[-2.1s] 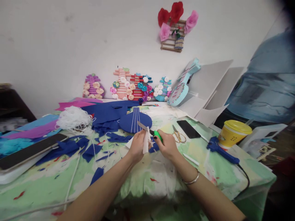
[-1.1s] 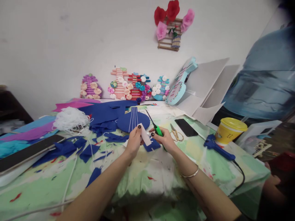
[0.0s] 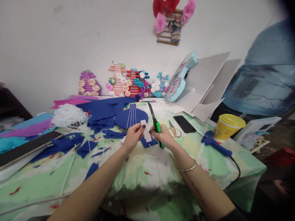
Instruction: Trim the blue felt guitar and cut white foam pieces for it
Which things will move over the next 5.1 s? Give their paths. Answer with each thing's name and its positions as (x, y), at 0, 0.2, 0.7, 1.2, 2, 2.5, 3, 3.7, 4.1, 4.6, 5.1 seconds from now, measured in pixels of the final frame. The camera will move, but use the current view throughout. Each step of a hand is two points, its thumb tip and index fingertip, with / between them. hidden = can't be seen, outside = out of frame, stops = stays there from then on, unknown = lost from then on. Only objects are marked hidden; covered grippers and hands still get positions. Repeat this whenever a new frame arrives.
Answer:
green utility knife: (156, 125) (156, 125) (165, 122) (164, 122) (159, 124) (153, 127) (153, 127) (156, 124) (158, 124) (159, 123) (156, 122)
small white foam strip: (146, 131) (146, 132) (143, 127) (143, 127) (146, 125) (143, 130) (144, 129) (147, 129) (147, 131) (146, 130) (152, 129)
left hand: (146, 125)/(144, 132) (148, 126)/(144, 133) (143, 124)/(144, 124) (142, 124)/(139, 127) (135, 129)/(133, 119) (137, 123)/(135, 118) (140, 122)/(139, 119) (143, 126)/(145, 124) (145, 127)/(146, 130) (146, 128)/(145, 128) (147, 129)/(148, 128)
right hand: (149, 132)/(152, 133) (150, 133)/(151, 134) (159, 126)/(157, 123) (156, 124)/(157, 127) (151, 130)/(151, 129) (148, 135)/(148, 132) (148, 136)/(149, 132) (150, 132)/(149, 129) (151, 134)/(150, 130) (149, 131)/(153, 121) (150, 132)/(151, 124)

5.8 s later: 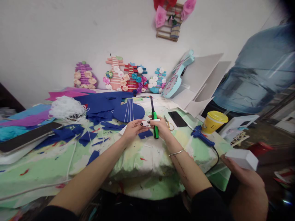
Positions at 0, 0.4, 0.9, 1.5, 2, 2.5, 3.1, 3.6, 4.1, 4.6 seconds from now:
right hand: (149, 121)/(150, 117) (149, 123)/(150, 117) (149, 122)/(149, 118) (148, 122)/(149, 118) (149, 122)/(149, 118) (148, 122)/(149, 118) (149, 118)/(150, 123) (148, 118)/(149, 126) (148, 121)/(149, 125) (149, 121)/(152, 124)

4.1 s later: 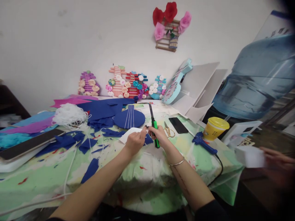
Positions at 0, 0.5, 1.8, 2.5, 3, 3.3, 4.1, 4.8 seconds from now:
green utility knife: (154, 124) (155, 124) (156, 124) (155, 124) (151, 125) (149, 125) (142, 132) (141, 133)
small white foam strip: (145, 130) (145, 130) (145, 129) (145, 128) (144, 126) (140, 124) (133, 121) (135, 122)
left hand: (146, 134)/(147, 128) (143, 131)/(141, 125) (144, 133)/(146, 128) (145, 133)/(146, 129) (146, 131)/(144, 130) (142, 129)/(141, 128) (135, 126)/(135, 125) (136, 127)/(137, 126)
right hand: (147, 127)/(149, 132) (149, 128)/(151, 131) (147, 128)/(151, 129) (147, 127)/(151, 130) (146, 130)/(148, 132) (145, 129)/(146, 129) (139, 134)/(149, 135) (138, 136)/(148, 135)

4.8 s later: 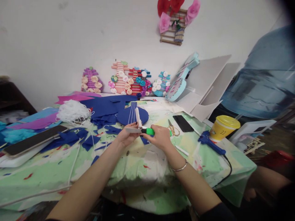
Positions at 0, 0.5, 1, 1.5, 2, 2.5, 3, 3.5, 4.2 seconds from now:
green utility knife: (145, 131) (147, 129) (147, 129) (147, 129) (148, 129) (149, 128) (148, 129) (149, 129) (151, 128)
right hand: (142, 134)/(152, 133) (143, 132)/(153, 133) (144, 132)/(154, 133) (144, 132)/(154, 133) (145, 131)/(155, 133) (147, 130)/(156, 133) (145, 131)/(155, 133) (146, 130)/(156, 133) (148, 129)/(156, 132)

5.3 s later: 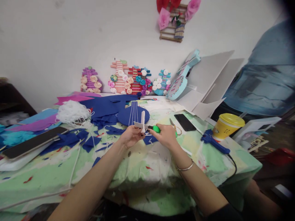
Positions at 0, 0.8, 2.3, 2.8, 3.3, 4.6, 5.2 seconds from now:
left hand: (145, 129)/(144, 128) (144, 129)/(144, 128) (147, 131)/(146, 129) (142, 129)/(144, 125) (144, 122)/(143, 125) stops

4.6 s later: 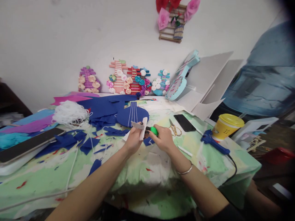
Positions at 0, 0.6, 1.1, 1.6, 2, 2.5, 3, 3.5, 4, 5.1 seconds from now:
green utility knife: (150, 129) (152, 128) (153, 127) (154, 126) (153, 126) (154, 126) (157, 123) (162, 124) (168, 122) (170, 125)
small white foam strip: (143, 129) (142, 128) (141, 128) (141, 128) (144, 132) (144, 132) (142, 129) (149, 136) (154, 128) (155, 130)
left hand: (146, 124)/(144, 128) (146, 125)/(143, 131) (144, 124)/(143, 128) (144, 122)/(143, 128) (148, 126)/(148, 129) (148, 126)/(146, 130) (146, 124)/(143, 130) (153, 129)/(151, 132) (153, 134)/(154, 125) (153, 132)/(151, 129)
right hand: (148, 131)/(154, 134) (150, 130)/(155, 134) (150, 129)/(156, 133) (152, 128)/(157, 132) (151, 128)/(156, 133) (152, 128)/(157, 133) (155, 123)/(160, 131) (154, 126)/(156, 130) (159, 122)/(160, 124) (163, 127)/(165, 127)

